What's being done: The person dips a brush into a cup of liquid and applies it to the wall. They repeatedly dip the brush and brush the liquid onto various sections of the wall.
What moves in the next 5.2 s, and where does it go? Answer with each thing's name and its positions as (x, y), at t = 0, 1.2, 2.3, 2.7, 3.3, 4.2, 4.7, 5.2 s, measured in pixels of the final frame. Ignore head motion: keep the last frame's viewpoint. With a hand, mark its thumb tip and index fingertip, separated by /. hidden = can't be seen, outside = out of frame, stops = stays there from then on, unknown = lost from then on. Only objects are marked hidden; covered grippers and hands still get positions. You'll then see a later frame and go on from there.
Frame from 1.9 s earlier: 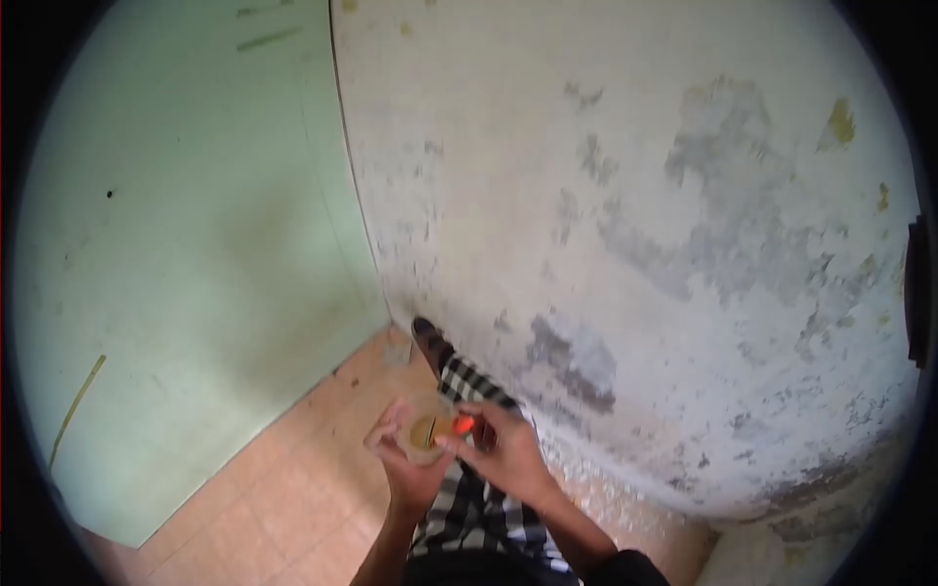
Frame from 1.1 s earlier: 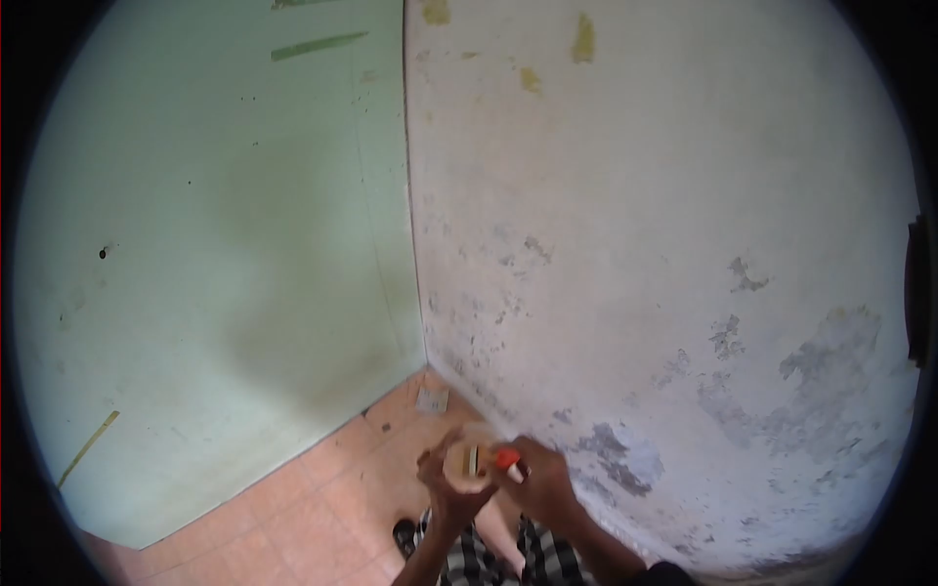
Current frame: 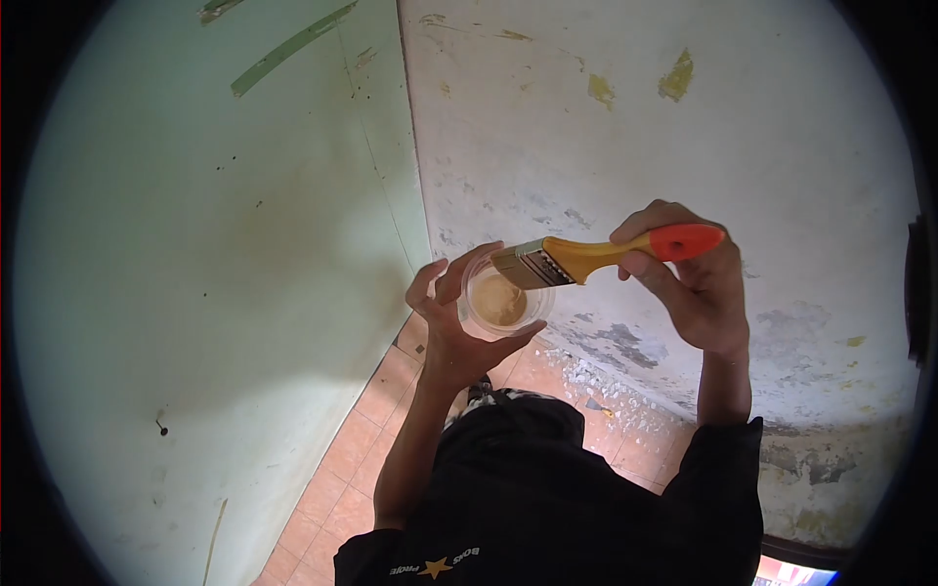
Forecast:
yellow paintbrush with red-tipped handle: (589, 256) (494, 163) (464, 159) (447, 154) (440, 165) hidden hidden hidden
clear plastic cup: (504, 294) (438, 162) (420, 161) (411, 157) (411, 157) (381, 166) (368, 187) (361, 182)
left hand: (540, 322)/(452, 259) (466, 195)/(407, 112) (445, 183)/(386, 112) (436, 182)/(374, 109) (432, 188)/(371, 115) (404, 191)/(347, 127) (391, 216)/(334, 149) (382, 207)/(330, 144)
right hand: (620, 264)/(620, 240) (513, 187)/(519, 172) (475, 186)/(480, 173) (463, 186)/(468, 168) (457, 195)/(462, 173) unknown

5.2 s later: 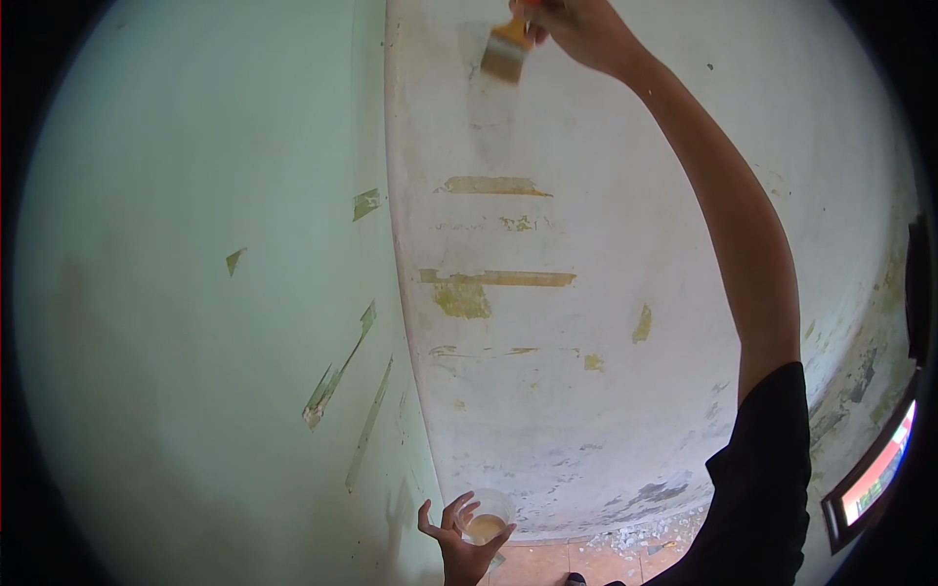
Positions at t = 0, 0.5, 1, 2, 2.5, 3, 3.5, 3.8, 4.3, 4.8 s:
yellow paintbrush with red-tipped handle: (514, 29) (540, 188) (575, 109) (634, 140) (645, 179) (675, 243) (701, 319) (606, 449) (526, 499) (547, 467)
clear plastic cup: (485, 520) (487, 512) (489, 519) (496, 511) (507, 511) (526, 510) (526, 505) (528, 505) (530, 499) (531, 494)
left hand: (513, 529)/(433, 499) (514, 522)/(439, 490) (517, 528)/(439, 499) (522, 519)/(448, 490) (531, 516)/(458, 492) (550, 515)/(479, 489) (550, 513)/(482, 480) (553, 515)/(486, 492) unknown
right hand: (521, 8)/(520, 12) (561, 196)/(545, 181) (606, 136)/(577, 115) (653, 129)/(643, 126) (669, 203)/(652, 184) (698, 34)/(690, 33) (725, 328)/(722, 311) (635, 429)/(622, 424) (530, 500)/(528, 492) (555, 466)/(553, 460)

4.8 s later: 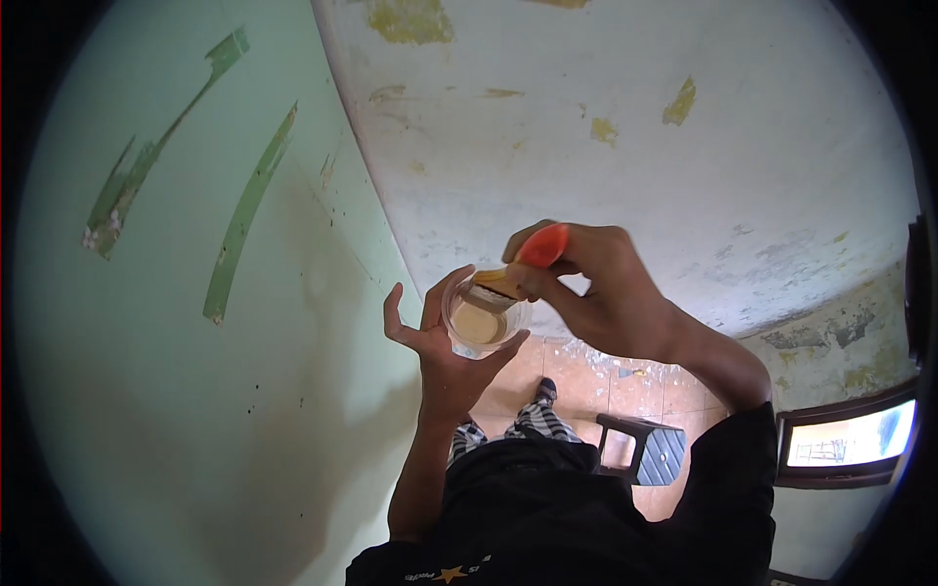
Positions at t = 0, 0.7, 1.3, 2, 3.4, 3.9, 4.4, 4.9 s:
yellow paintbrush with red-tipped handle: (504, 278) (644, 190) hidden hidden hidden (687, 445) hidden hidden
clear plastic cup: (484, 312) (554, 263) (513, 278) (508, 307) (542, 300) (556, 344) (575, 366) (584, 396)
left hand: (523, 332)/(408, 281) (578, 252)/(472, 167) (538, 286)/(430, 213) (537, 324)/(430, 252) (558, 317)/(475, 240) (572, 352)/(500, 275) (590, 372)/(516, 339) (595, 395)/(523, 387)
right hand: (518, 279)/(516, 268) (688, 177)/(669, 184) unknown

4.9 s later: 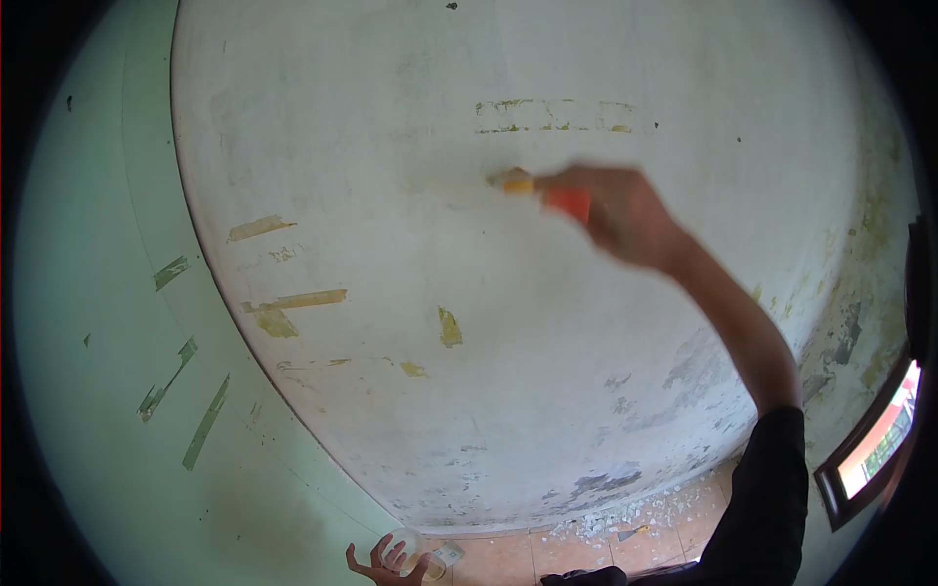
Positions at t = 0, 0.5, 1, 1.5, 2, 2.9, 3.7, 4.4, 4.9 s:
yellow paintbrush with red-tipped handle: (529, 189) (523, 18) (566, 79) (587, 161) hidden hidden (579, 401) (436, 505) (437, 505)
clear plastic cup: (413, 555) (391, 543) (402, 541) (420, 541) (420, 539) hidden (448, 512) (437, 518) (440, 520)
left hand: (429, 556)/(354, 541) (409, 547)/(340, 522) (419, 545)/(355, 516) (432, 545)/(373, 521) (434, 543)/(369, 520) (443, 532)/(376, 511) (467, 520)/(400, 489) (463, 527)/(401, 503) (470, 530)/(401, 503)
right hand: (555, 200)/(535, 187) (556, 38)/(540, 25) (593, 68)/(578, 55) (621, 199)/(585, 189) outside outside (615, 385)/(603, 385) (440, 504)/(442, 499) (441, 502)/(444, 498)

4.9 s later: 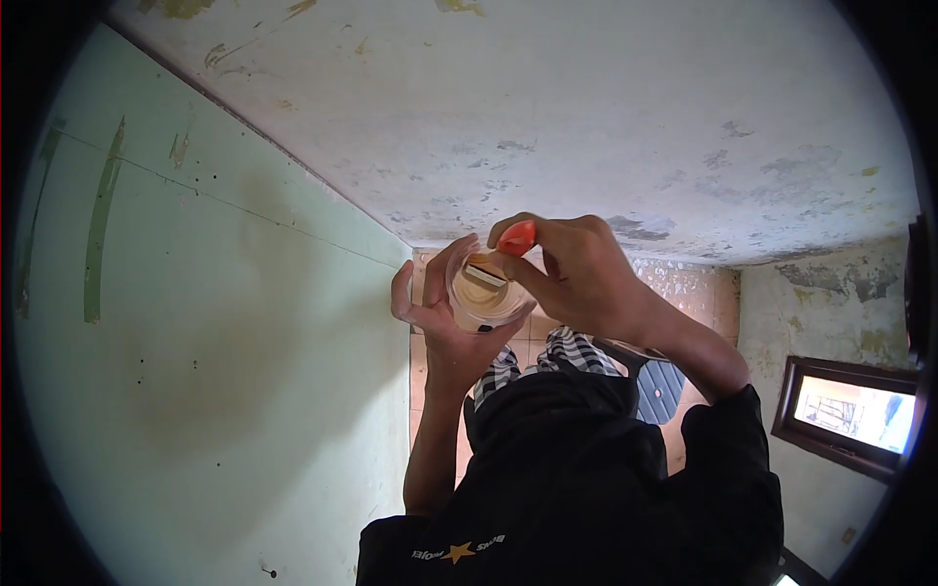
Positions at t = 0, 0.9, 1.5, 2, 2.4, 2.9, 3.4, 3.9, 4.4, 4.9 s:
yellow paintbrush with red-tipped handle: (492, 264) (781, 132) (855, 142) hidden (818, 168) (665, 192) (840, 140) hidden hidden hidden
clear plastic cup: (488, 289) (587, 209) (620, 214) (616, 222) (613, 227) (595, 227) (590, 224) (580, 227) (617, 284) hidden
left hand: (532, 304)/(418, 259) (626, 241)/(496, 127) (652, 247)/(544, 128) unknown
right hand: (501, 260)/(506, 249) (850, 142)/(831, 109) unknown

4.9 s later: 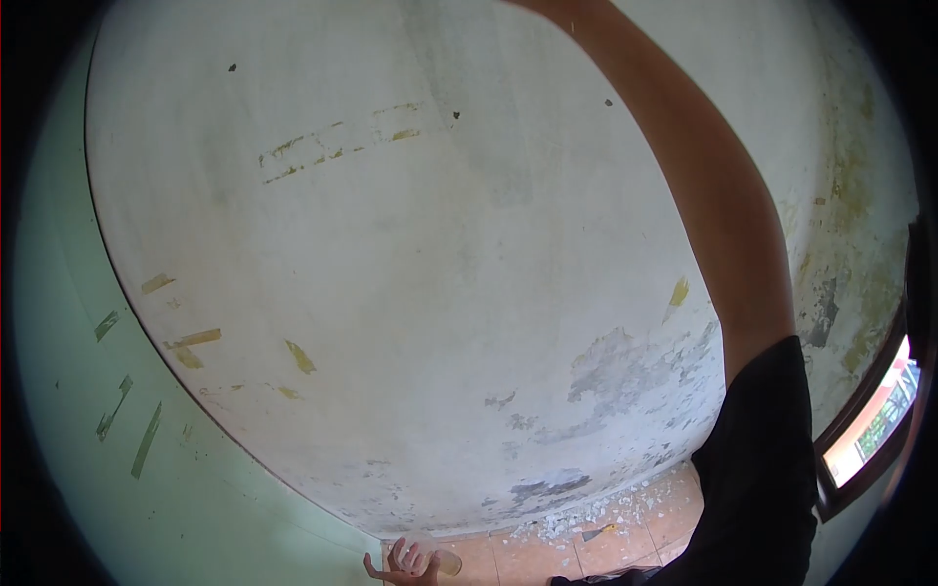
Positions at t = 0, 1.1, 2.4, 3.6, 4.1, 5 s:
yellow paintbrush with red-tipped handle: hidden hidden hidden (633, 258) (633, 331) (625, 419)
clear plastic cup: hidden hidden (428, 549) hidden (460, 539) (539, 502)

